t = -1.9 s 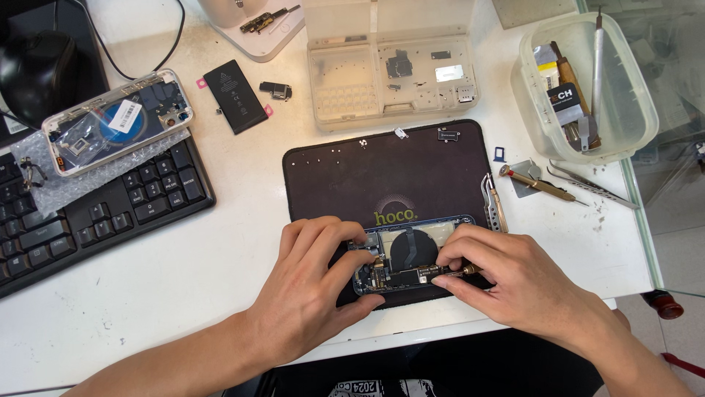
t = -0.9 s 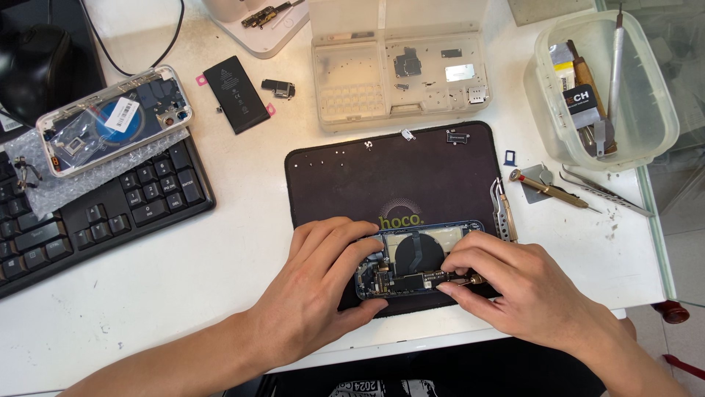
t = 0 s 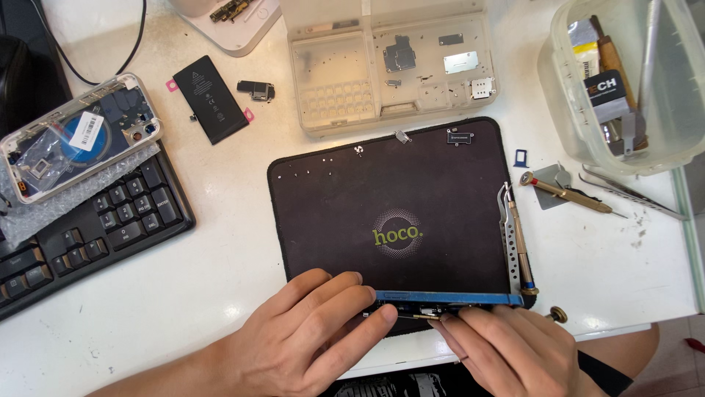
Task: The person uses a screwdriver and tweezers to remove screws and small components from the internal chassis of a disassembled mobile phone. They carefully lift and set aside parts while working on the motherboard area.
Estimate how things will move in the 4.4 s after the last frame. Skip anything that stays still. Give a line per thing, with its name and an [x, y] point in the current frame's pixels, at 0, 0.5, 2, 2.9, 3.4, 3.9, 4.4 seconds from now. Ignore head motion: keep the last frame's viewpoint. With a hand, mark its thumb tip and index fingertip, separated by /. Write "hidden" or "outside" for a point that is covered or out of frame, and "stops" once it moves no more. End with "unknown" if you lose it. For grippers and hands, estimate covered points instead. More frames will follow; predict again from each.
blue opened phone chassis: [438, 303] [440, 323] [402, 299] stops
phone logic board: [424, 314] hidden [396, 319] stops
brass screwdriver with round cap: [554, 315] [547, 328] [549, 304] [542, 295] [541, 293] [540, 293] [545, 316]
left hand: [352, 336]/[387, 308] [359, 335]/[387, 304] [363, 353]/[375, 267] [362, 348]/[371, 272] [363, 349]/[370, 270] [363, 351]/[370, 271] [358, 357]/[366, 286]
right hand: [451, 334]/[449, 314] [453, 357]/[449, 342] [431, 333]/[441, 304] [435, 331]/[446, 303] [433, 333]/[441, 309] [435, 330]/[442, 312] [423, 335]/[426, 308]

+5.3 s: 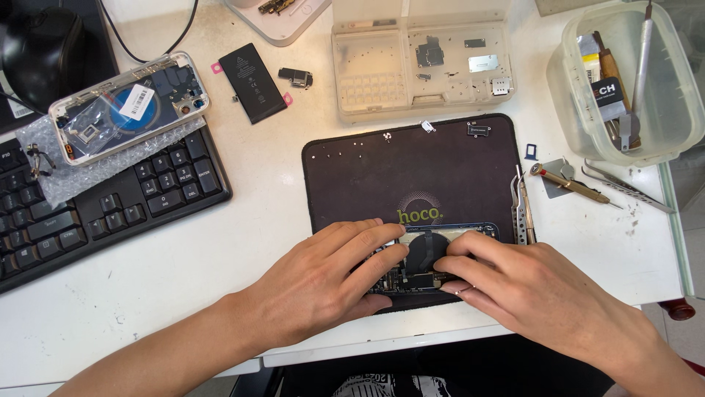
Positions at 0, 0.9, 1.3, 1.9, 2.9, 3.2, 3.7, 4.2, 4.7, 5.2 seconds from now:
phone logic board: [421, 281] [424, 280] [423, 279] [423, 280] [433, 274] [433, 275] [430, 280] [425, 284] stops
brass screwdriver with round cap: hidden [562, 265] [560, 260] [563, 266] hidden hidden hidden [552, 287] [589, 261] hidden
left hand: [387, 307]/[401, 250] [388, 306]/[401, 253] [388, 307]/[400, 258] [387, 306]/[400, 256] [394, 302]/[399, 233] [394, 303]/[398, 234] [392, 310]/[399, 241] [383, 311]/[404, 244] stops
right hand: [451, 297]/[441, 267] [469, 287]/[452, 262] [462, 298]/[448, 267] [459, 294]/[451, 268] [469, 290]/[468, 263] [471, 289]/[469, 263] [469, 292]/[467, 267] [523, 263]/[523, 249] [573, 242]/[571, 232] [555, 243]/[556, 237]

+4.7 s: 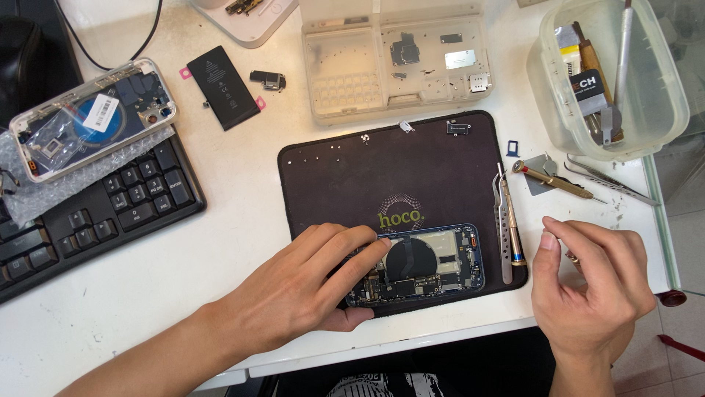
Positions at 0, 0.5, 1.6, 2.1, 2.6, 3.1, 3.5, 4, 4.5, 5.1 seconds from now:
brass screwdriver with round cap: [572, 257] hidden [562, 263] [560, 263] [561, 264] [557, 269] [549, 269] [471, 278] [542, 256] [536, 256]
left hand: [365, 321]/[384, 246] [364, 323]/[384, 245] [363, 328]/[382, 250] [363, 331]/[383, 248] [367, 322]/[368, 291] [367, 319]/[360, 293] [370, 321]/[362, 292] [371, 324]/[360, 295] [369, 322]/[365, 287] [356, 308]/[370, 301]
right hand: [556, 238]/[553, 228] [537, 241]/[537, 235] [535, 238]/[537, 230] [536, 239]/[537, 231] [541, 239]/[537, 231] [534, 241]/[535, 230] [442, 304]/[441, 279] [441, 301]/[443, 281] [444, 296]/[446, 270] [446, 301]/[445, 275]

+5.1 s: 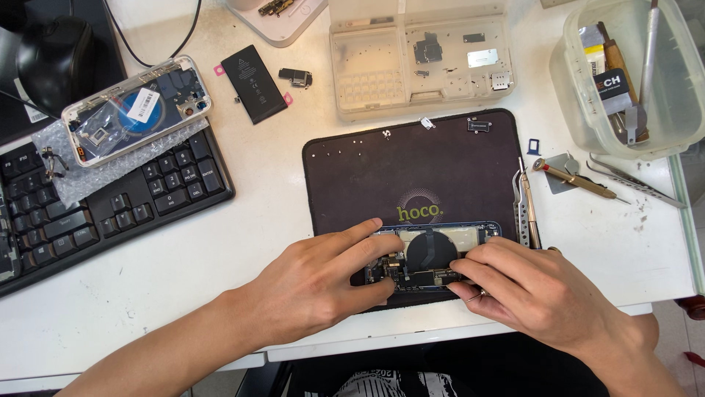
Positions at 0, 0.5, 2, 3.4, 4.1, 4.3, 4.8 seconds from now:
phone logic board: [426, 278] [427, 281] [422, 283] [403, 283] [406, 284] [407, 283] [417, 284]
brass screwdriver with round cap: [552, 251] [551, 254] [452, 287] [445, 285] [457, 278] [459, 276] hidden
right hand: [458, 294]/[459, 268] [458, 297]/[462, 271] [416, 288]/[399, 273] [414, 302]/[409, 283] [427, 297]/[412, 274] [426, 296]/[420, 274] [426, 301]/[422, 278]

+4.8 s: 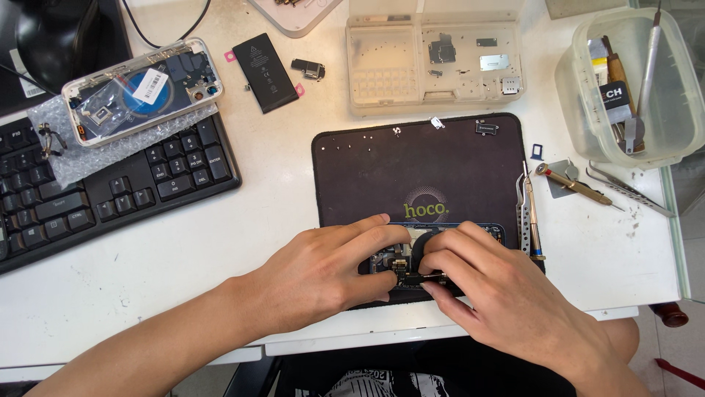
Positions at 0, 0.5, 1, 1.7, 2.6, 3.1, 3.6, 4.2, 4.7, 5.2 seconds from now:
blue opened phone chassis: [435, 256] [434, 256] [433, 256] [434, 255] [437, 245] [456, 236] [465, 246] [467, 242] [464, 239] [462, 237]
brass screwdriver with round cap: hidden hidden hidden [465, 297] [472, 310] [519, 272] [523, 277] stops
left hand: [374, 289]/[378, 282] [379, 295]/[375, 277] [382, 299]/[392, 258] [384, 298]/[392, 263] [377, 292]/[401, 216] [400, 263]/[429, 224] [384, 297]/[431, 272] [392, 290]/[440, 263] [401, 281]/[440, 257] [401, 277]/[436, 249]
right hand: [431, 295]/[429, 272] [429, 292]/[428, 275] [432, 287]/[419, 268] [433, 304]/[423, 287] [431, 305]/[425, 293] [433, 304]/[428, 294] [442, 307]/[430, 298] [443, 307]/[430, 298] stops

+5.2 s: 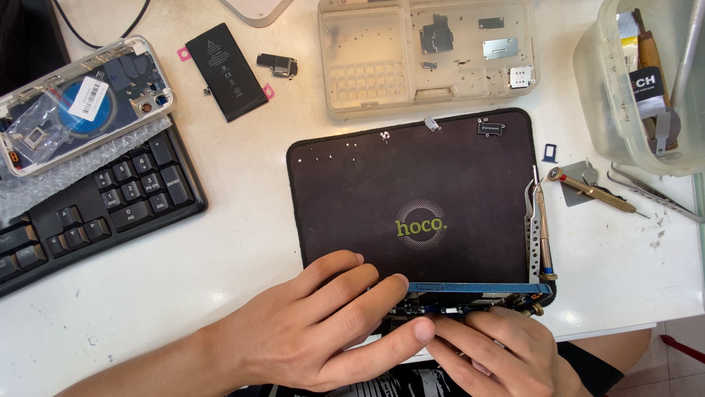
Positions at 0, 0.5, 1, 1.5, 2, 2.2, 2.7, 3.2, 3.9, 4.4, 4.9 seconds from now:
blue opened phone chassis: [463, 297] [451, 288] [439, 287] [432, 282] [432, 279] [433, 277] [432, 279] [431, 282] [435, 289] [445, 287] [446, 285]
brass screwdriver with round cap: [534, 310] [533, 310] [532, 311] [531, 311] hidden hidden hidden hidden [597, 278] [596, 267] [593, 260]
left hand: [390, 338]/[430, 320] [370, 310]/[413, 277] [367, 331]/[402, 245] [368, 325]/[393, 228] [383, 326]/[387, 289] [388, 325]/[377, 307] [389, 319]/[380, 300] [387, 317]/[376, 298] [380, 330]/[397, 268] [386, 329]/[389, 252] [386, 329]/[388, 253]
right hand: [444, 341]/[424, 335] [432, 339]/[426, 329] [430, 339]/[427, 329] [433, 329]/[429, 318] [435, 314]/[424, 293] [435, 316]/[425, 299] [430, 310]/[425, 294] [431, 307]/[428, 297] [578, 259]/[596, 236] [578, 255]/[589, 243] [580, 253]/[586, 241]

